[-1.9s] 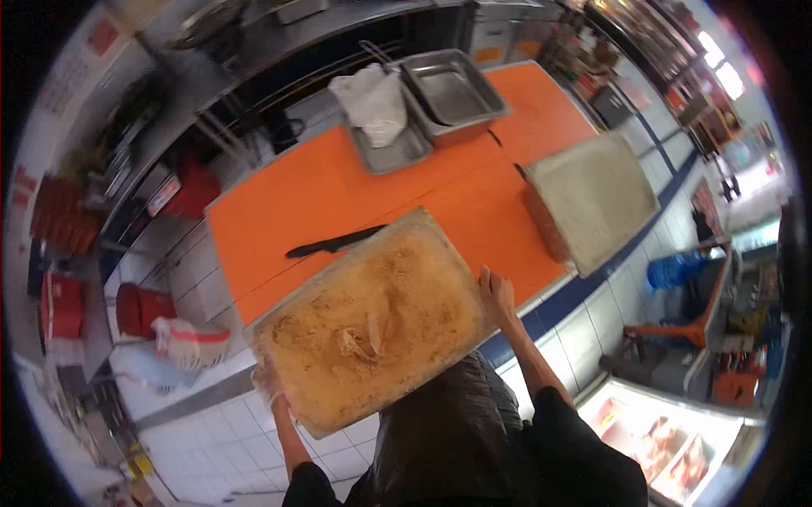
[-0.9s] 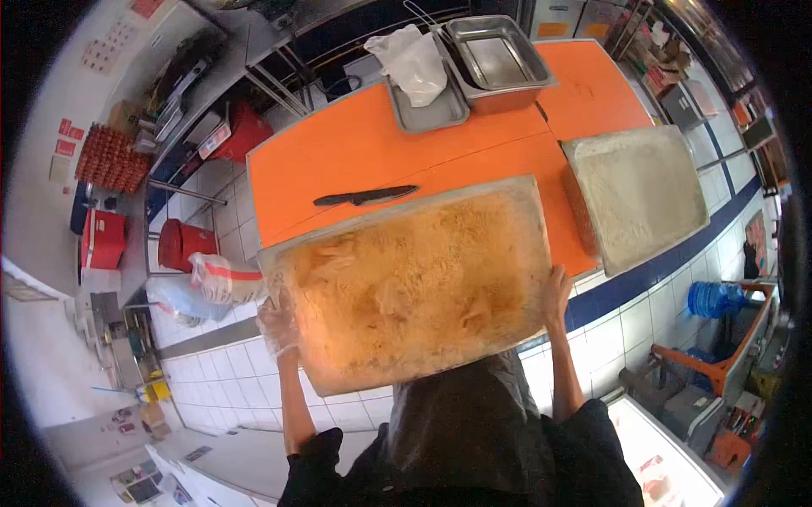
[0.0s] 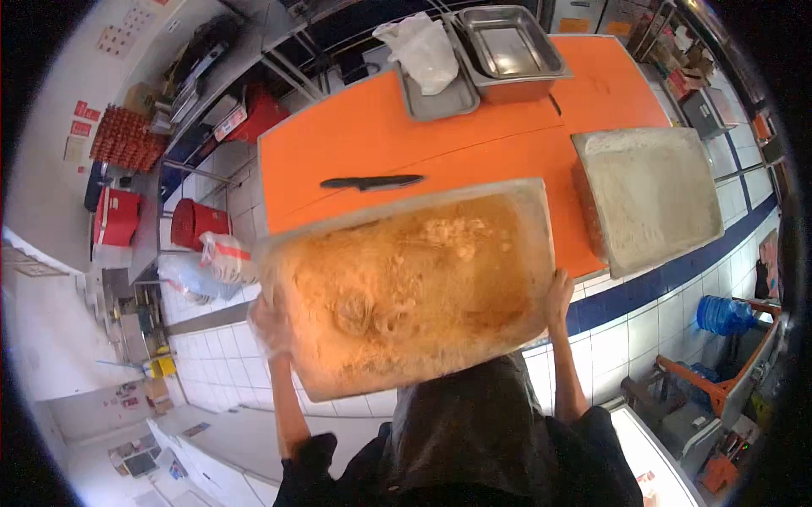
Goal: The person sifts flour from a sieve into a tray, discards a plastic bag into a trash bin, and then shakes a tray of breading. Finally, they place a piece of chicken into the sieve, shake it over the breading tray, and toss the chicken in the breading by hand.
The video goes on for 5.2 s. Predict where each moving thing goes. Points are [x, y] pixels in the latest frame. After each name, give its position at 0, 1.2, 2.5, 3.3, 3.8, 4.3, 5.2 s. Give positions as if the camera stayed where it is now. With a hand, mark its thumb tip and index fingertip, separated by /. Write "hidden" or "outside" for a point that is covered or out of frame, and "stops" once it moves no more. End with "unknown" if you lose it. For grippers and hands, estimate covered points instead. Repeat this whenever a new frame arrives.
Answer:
metal tray of orange breading: [411, 289] [410, 298] [416, 295] [429, 288] [439, 270] [430, 267] [416, 275]
left hand: [278, 289]/[277, 300] [282, 306]/[278, 315] [281, 316]/[276, 325] [310, 291]/[309, 295] [329, 263]/[327, 269] [324, 265]/[323, 266] [272, 264]/[265, 274]
right hand: [563, 273]/[551, 285] [559, 262]/[552, 271] [560, 265]/[559, 280] [570, 250]/[565, 263] [572, 250]/[569, 263] [572, 245]/[567, 260] [572, 264]/[562, 276]

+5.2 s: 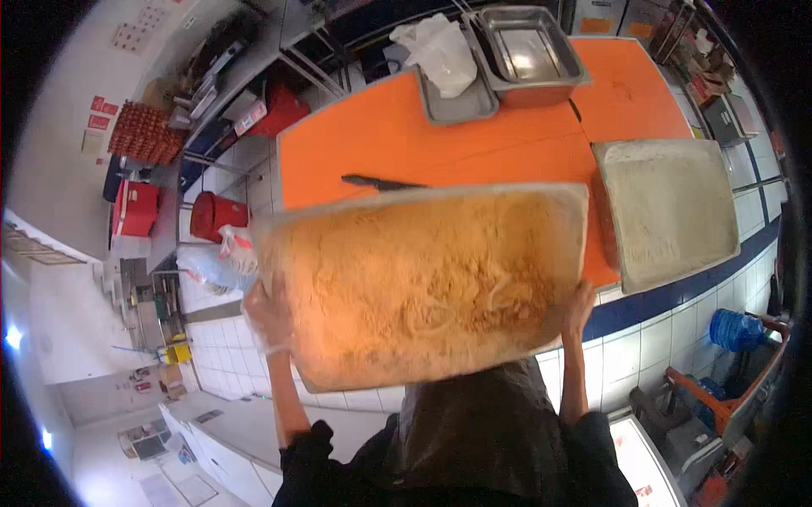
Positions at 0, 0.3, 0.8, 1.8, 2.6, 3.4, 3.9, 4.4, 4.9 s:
metal tray of orange breading: [424, 284] [431, 293] [444, 276] [484, 260] stops
round sieve with handle: hidden hidden hidden hidden hidden [652, 261] [631, 421] [653, 325] [551, 245]
left hand: [284, 270]/[278, 278] [294, 279]/[289, 287] [325, 275]/[326, 280] [378, 260]/[374, 259] [632, 302]/[632, 297] [653, 274]/[657, 260] [581, 425]/[586, 423] [539, 401]/[536, 391] [509, 326]/[502, 334]
right hand: [583, 277]/[572, 288] [586, 276]/[576, 288] [583, 256]/[579, 260] [540, 424]/[535, 422] [486, 458]/[480, 457] [474, 450]/[466, 449] [489, 452]/[485, 448] [523, 441]/[519, 437] [556, 382]/[552, 378]

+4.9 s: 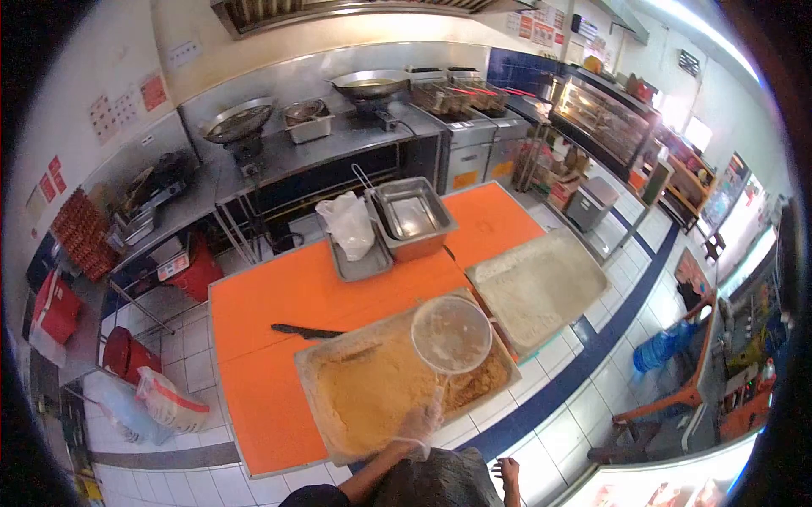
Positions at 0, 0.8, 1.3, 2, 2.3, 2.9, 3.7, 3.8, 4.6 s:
breaded chicken pieces: hidden hidden hidden [394, 420] [378, 370] [453, 339] stops
left hand: [439, 404]/[436, 417] [433, 403]/[434, 375] [436, 408]/[440, 382] [408, 401]/[405, 396] [385, 360]/[384, 361] [379, 380]/[373, 369] [456, 372]/[463, 362] [452, 380]/[460, 371] [399, 432]/[394, 421]
right hand: [502, 457]/[497, 457] [523, 353]/[519, 358] stops

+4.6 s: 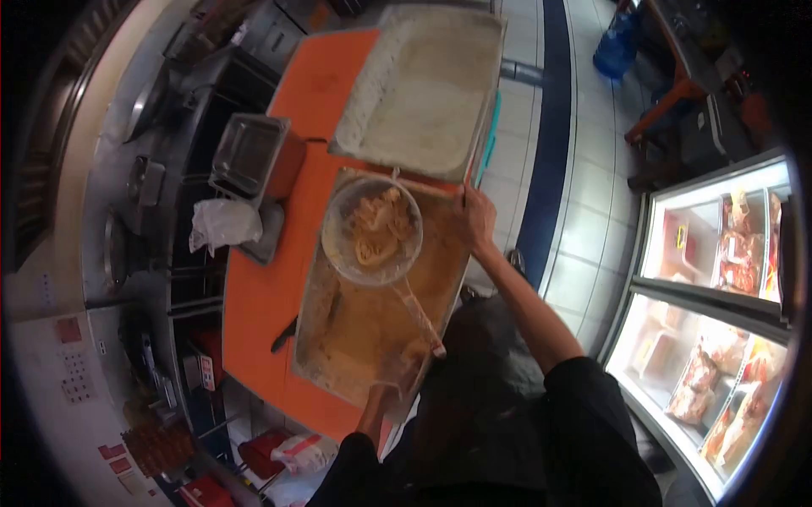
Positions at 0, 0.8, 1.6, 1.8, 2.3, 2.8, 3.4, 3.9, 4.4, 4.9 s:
left hand: [419, 354]/[409, 342] [320, 294]/[310, 289] [420, 330]/[426, 334] [424, 302]/[433, 306] [390, 315]/[391, 311] [367, 315]/[352, 309] [421, 282]/[414, 262] [413, 356]/[415, 336] [410, 372]/[410, 367] [358, 298]/[346, 277]

